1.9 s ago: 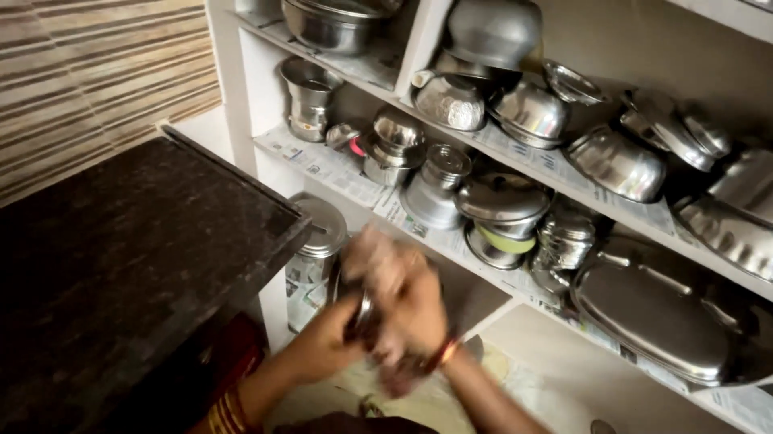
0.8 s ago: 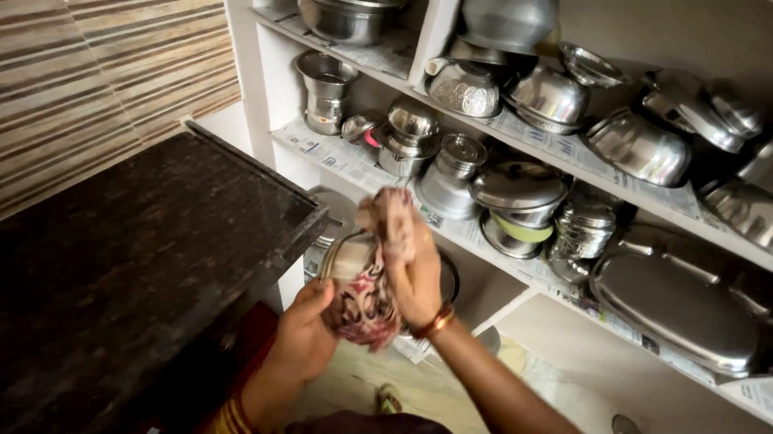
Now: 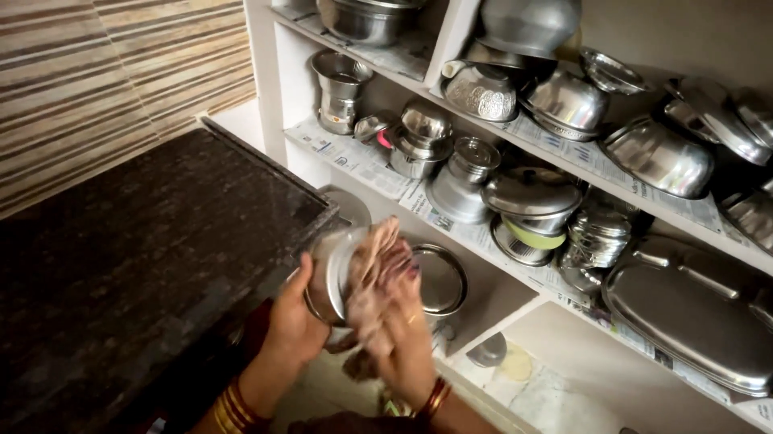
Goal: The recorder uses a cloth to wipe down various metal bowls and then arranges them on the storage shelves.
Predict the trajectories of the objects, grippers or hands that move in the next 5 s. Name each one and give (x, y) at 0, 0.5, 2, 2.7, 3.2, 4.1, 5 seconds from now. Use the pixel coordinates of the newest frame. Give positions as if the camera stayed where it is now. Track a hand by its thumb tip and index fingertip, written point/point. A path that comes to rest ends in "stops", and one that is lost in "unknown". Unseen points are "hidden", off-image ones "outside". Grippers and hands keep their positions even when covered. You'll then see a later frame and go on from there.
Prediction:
pink patterned cloth: (379, 287) (411, 266) (441, 293) (429, 343) (461, 308) (508, 249) (495, 211)
small straight-sided steel pot: (338, 277) (366, 298) (348, 280) (404, 322) (427, 322) (470, 230) (470, 174)
left hand: (308, 256)/(347, 245) (334, 273)/(358, 267) (356, 337)/(355, 317) (385, 334)/(393, 283) (421, 311)/(435, 303) (447, 220)/(456, 227) (343, 153)/(354, 157)
right hand: (366, 328)/(376, 288) (420, 266)/(409, 260) (464, 270)/(439, 258) (411, 374)/(405, 357) (437, 341)/(436, 294) (502, 265)/(487, 238) (478, 192)/(492, 179)

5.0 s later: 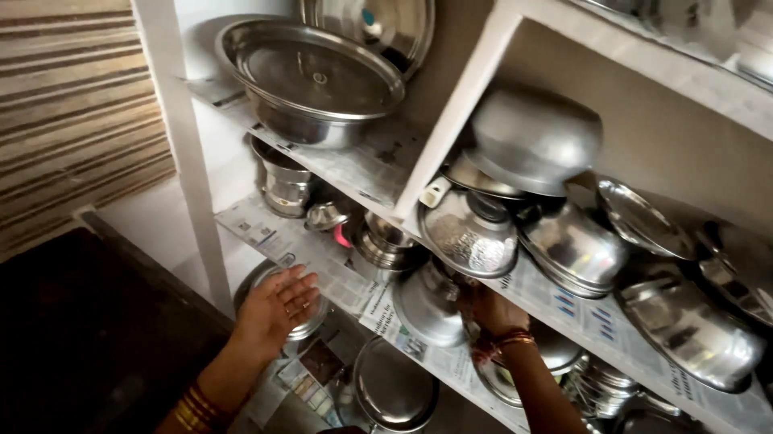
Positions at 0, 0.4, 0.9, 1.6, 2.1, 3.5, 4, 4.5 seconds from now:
pink patterned cloth: (481, 323) (471, 314) (458, 326) (428, 353) (455, 361) outside (380, 417) outside
small straight-sided steel pot: (449, 280) (495, 362) stops
shallow dimpled steel bowl: (326, 216) (326, 216) (314, 215) (333, 301) (429, 399) outside outside outside
left hand: (284, 274)/(300, 271) (271, 239)/(282, 243) (300, 225)/(304, 227) (297, 288)/(310, 278) (424, 417)/(436, 382) outside outside outside
right hand: (459, 299)/(475, 277) (459, 325)/(473, 319) unknown

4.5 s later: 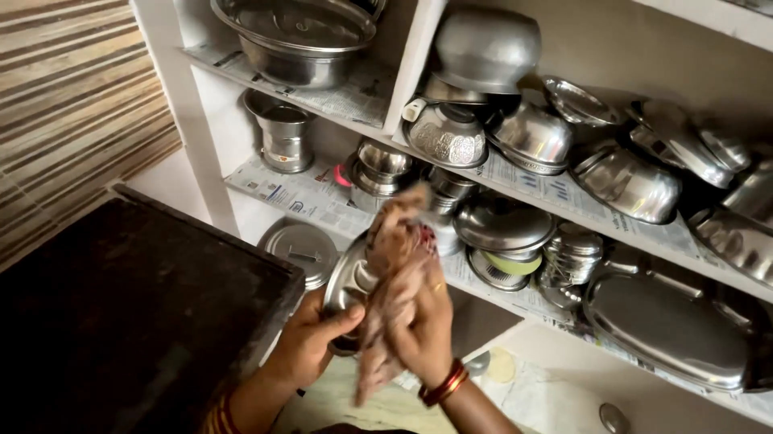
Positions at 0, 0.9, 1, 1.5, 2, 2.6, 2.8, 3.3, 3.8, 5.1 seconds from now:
pink patterned cloth: (394, 283) (421, 293) (425, 277) (412, 291) (427, 280) (445, 265) (452, 267) (398, 295) (433, 273) (385, 296)
shallow dimpled steel bowl: (355, 292) (375, 274) (377, 279) (380, 319) (393, 309) (406, 312) (411, 313) (383, 335) (397, 308) (362, 328)
left hand: (348, 314)/(355, 307) (365, 300)/(369, 281) (375, 302)/(382, 283) (394, 324)/(401, 300) (399, 341)/(404, 299) (392, 345)/(402, 311) (398, 348)/(410, 312) (386, 336)/(394, 316) (387, 345)/(399, 313) (366, 343)/(374, 310)
right hand: (394, 306)/(392, 291) (411, 333)/(416, 321) (412, 304)/(419, 293) (412, 295)/(407, 261) (428, 271)/(416, 257) (433, 254)/(423, 244) (439, 257)/(430, 245) (405, 333)/(413, 281) (435, 265)/(427, 253) (397, 329)/(385, 305)

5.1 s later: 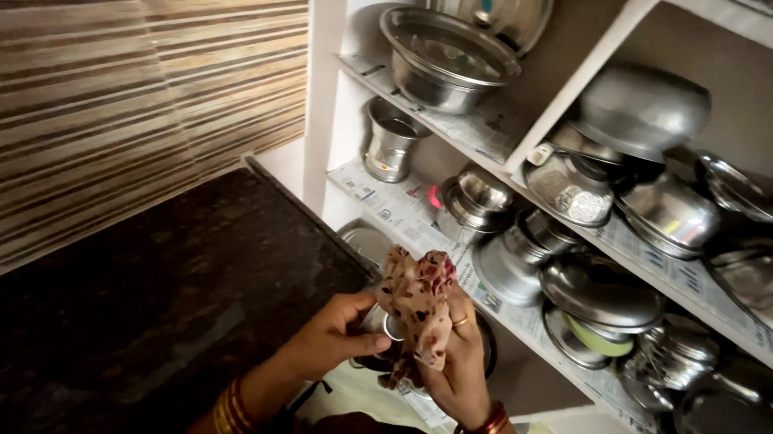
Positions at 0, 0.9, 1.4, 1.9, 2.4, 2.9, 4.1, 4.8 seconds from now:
pink patterned cloth: (418, 304) (380, 314) (403, 337) (527, 331) (440, 332) (471, 328) (428, 311) (433, 296)
shallow dimpled steel bowl: (386, 328) (347, 344) (367, 338) (390, 317) (396, 350) (423, 334) (397, 326) (393, 321)
left hand: (386, 343)/(402, 315) (363, 340)/(377, 306) (370, 354)/(387, 329) (376, 348)/(393, 321) (389, 374)/(411, 342) (292, 288)/(263, 250) (405, 346)/(415, 324) (392, 348)/(391, 341)
right hand: (420, 340)/(415, 312) (379, 352)/(382, 319) (421, 355)/(422, 319) (547, 318)/(532, 317) (419, 342)/(427, 303) (452, 326)/(460, 298) (435, 302)/(445, 301) (429, 283)/(421, 264)

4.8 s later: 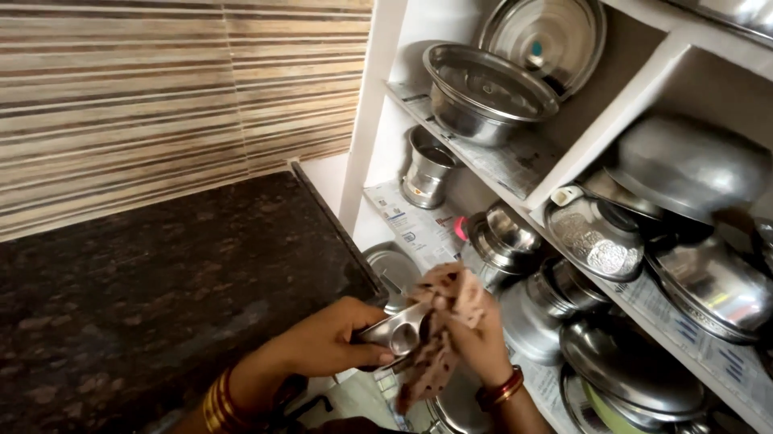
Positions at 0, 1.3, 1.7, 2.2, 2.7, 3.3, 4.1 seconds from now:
pink patterned cloth: (442, 319) (518, 280) (431, 375) (419, 336) (403, 334) (500, 416) outside
shallow dimpled steel bowl: (396, 335) (405, 316) (419, 326) (422, 334) (411, 318) (488, 325) outside
left hand: (390, 360)/(391, 353) (374, 348)/(386, 345) (410, 338)/(417, 304) (397, 312)/(424, 303) (392, 311)/(429, 280) (414, 287)/(448, 296) (385, 335)/(404, 320)
right hand: (440, 305)/(435, 285) (559, 264)/(553, 239) (413, 385)/(419, 363) (417, 356)/(421, 318) (402, 354)/(413, 342) (506, 415)/(518, 394) outside

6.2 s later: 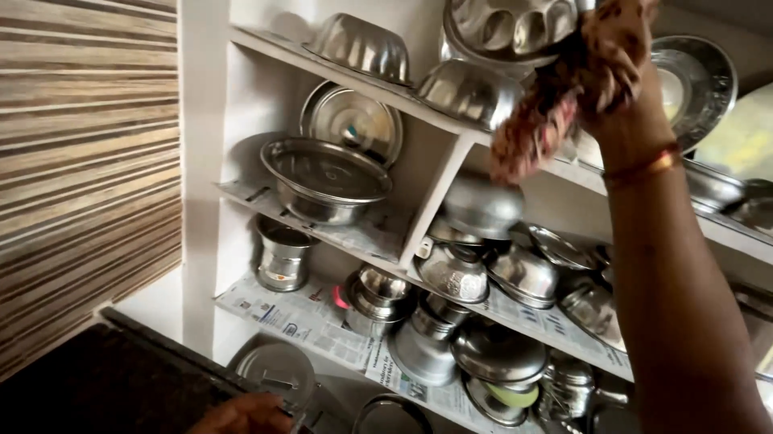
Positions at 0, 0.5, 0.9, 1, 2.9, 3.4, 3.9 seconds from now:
pink patterned cloth: (574, 90) (545, 109) (532, 131) (532, 133) hidden hidden hidden
shallow dimpled steel bowl: (512, 24) (493, 64) (489, 78) (489, 78) (484, 90) stops
deep fluted steel bowl: (360, 49) (360, 49) (360, 49) (360, 49) (368, 76) (351, 73) (174, 269)
right hand: (596, 52)/(576, 40) (540, 120)/(539, 101) (546, 111)/(549, 104) (546, 111)/(549, 101) unknown

